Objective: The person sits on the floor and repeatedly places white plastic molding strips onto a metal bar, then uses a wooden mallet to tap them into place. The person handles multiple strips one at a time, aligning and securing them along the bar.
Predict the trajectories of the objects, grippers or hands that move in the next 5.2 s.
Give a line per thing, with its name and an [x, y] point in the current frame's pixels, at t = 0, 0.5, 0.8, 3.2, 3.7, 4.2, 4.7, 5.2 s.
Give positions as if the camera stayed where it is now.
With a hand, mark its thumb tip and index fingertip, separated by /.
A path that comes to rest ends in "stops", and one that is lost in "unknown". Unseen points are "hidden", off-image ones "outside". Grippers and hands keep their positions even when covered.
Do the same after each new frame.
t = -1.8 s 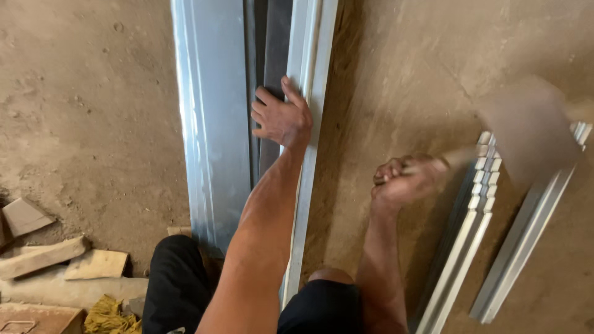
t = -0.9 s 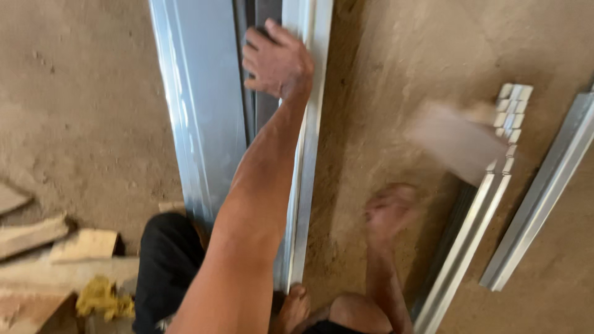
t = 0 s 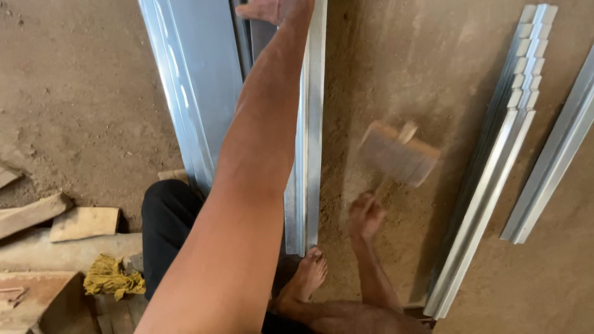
wooden mallet: [394, 162] [350, 147] [343, 158] [362, 249] [361, 243] stops
silvery-white ridged molding strip: [311, 102] [302, 131] [302, 136] [300, 137] [332, 66] [426, 193] [459, 250] [473, 208]
left hand: outside [354, 106]/[321, 89] [360, 102]/[326, 92] [291, 46]/[257, 13] [300, 80]/[252, 50] [297, 77]/[248, 49] [293, 73]/[243, 44] [294, 74]/[244, 44]
right hand: [373, 193]/[363, 205] [373, 203]/[361, 206] [362, 211]/[353, 214] [348, 235]/[360, 229] [341, 171]/[356, 156] [400, 280]/[423, 276] [441, 305]/[457, 298] [444, 284]/[470, 279]

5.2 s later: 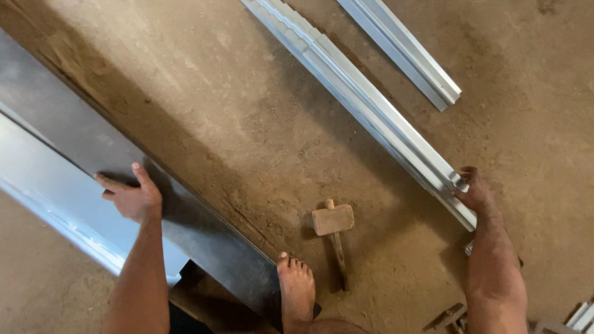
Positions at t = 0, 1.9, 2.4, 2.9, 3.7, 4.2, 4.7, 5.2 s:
silvery-white ridged molding strip: [390, 116] [400, 136] stops
silvery-white ridged molding strip: [404, 48] [404, 48] [372, 24] [365, 29] [185, 104] [195, 123] [195, 123] [188, 120]
silvery-white ridged molding strip: hidden [367, 9] [376, 8] [367, 16] [169, 99] [183, 120] stops
right hand: [445, 190]/[458, 164] [414, 90]/[447, 65] [393, 72]/[426, 43] [389, 80]/[402, 65] [229, 142]/[237, 130] [339, 173]/[349, 163] [290, 172]/[290, 172] [285, 180]/[288, 185]

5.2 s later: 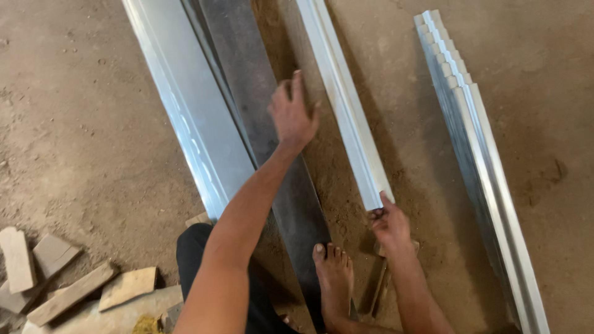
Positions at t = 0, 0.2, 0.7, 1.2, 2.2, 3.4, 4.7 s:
wooden mallet: [382, 260] [382, 260] [382, 260] [382, 260] [392, 259] [370, 256] [312, 16]
silvery-white ridged molding strip: [345, 102] [328, 97] [274, 98] [269, 116] [298, 165] [302, 174] [278, 109]
left hand: [317, 99]/[290, 70] [339, 71]/[309, 78] [286, 87]/[271, 82] [283, 87]/[246, 64] [334, 194]/[307, 197] [342, 191]/[316, 196] [228, 40]/[217, 67]
right hand: [381, 192]/[377, 197] [356, 204]/[357, 204] [307, 224]/[323, 197] [303, 212]/[321, 191] [382, 289]/[392, 287] [367, 276]/[368, 281] [316, 55]/[308, 75]

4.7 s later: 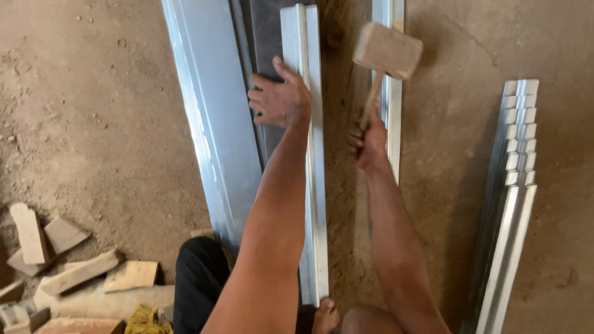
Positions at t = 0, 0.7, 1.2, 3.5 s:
wooden mallet: [385, 60] outside [557, 96] [515, 305]
silvery-white ridged molding strip: [311, 153] [312, 144] [312, 143] [311, 174]
left hand: [276, 60]/[255, 80] [283, 70]/[261, 92] [282, 69]/[261, 92] [355, 121]/[331, 119]
right hand: [372, 105]/[356, 123] [369, 72]/[358, 87] [392, 114]/[370, 117] [471, 302]/[445, 270]

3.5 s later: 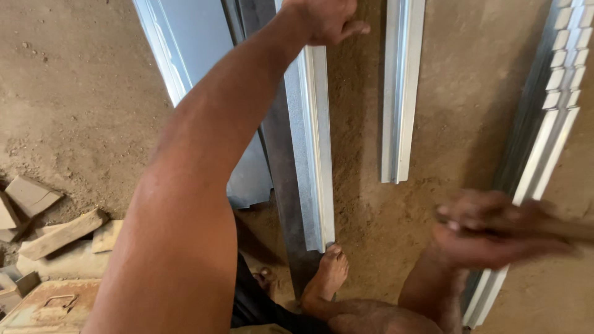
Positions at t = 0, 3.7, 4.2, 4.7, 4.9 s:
wooden mallet: [566, 232] [411, 262] [390, 245] stops
silvery-white ridged molding strip: [308, 107] hidden [322, 117] [340, 54] [299, 81]
right hand: [508, 233]/[478, 200] [341, 252]/[327, 253] [377, 246]/[386, 241] [311, 215]/[340, 185] [300, 207]/[332, 173]

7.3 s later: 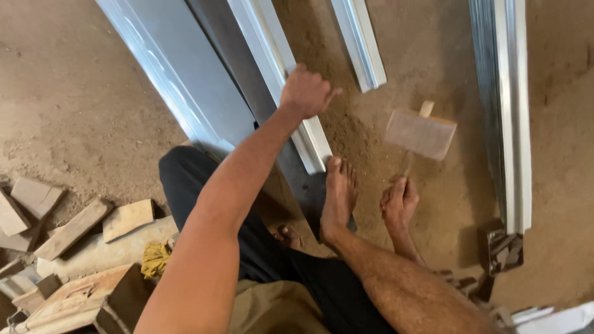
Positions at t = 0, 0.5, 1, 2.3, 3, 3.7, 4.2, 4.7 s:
wooden mallet: [419, 139] [366, 23] outside outside outside [358, 19] [573, 19] [573, 73]
silvery-white ridged molding strip: [278, 65] [258, 11] outside outside outside [264, 15] [271, 35] [277, 54]
left hand: [339, 93]/[309, 105] outside outside outside outside outside unknown
right hand: [402, 180]/[390, 185] [362, 64]/[356, 79] outside outside outside [339, 49]/[336, 66] [436, 71]/[409, 77] [465, 126]/[438, 127]

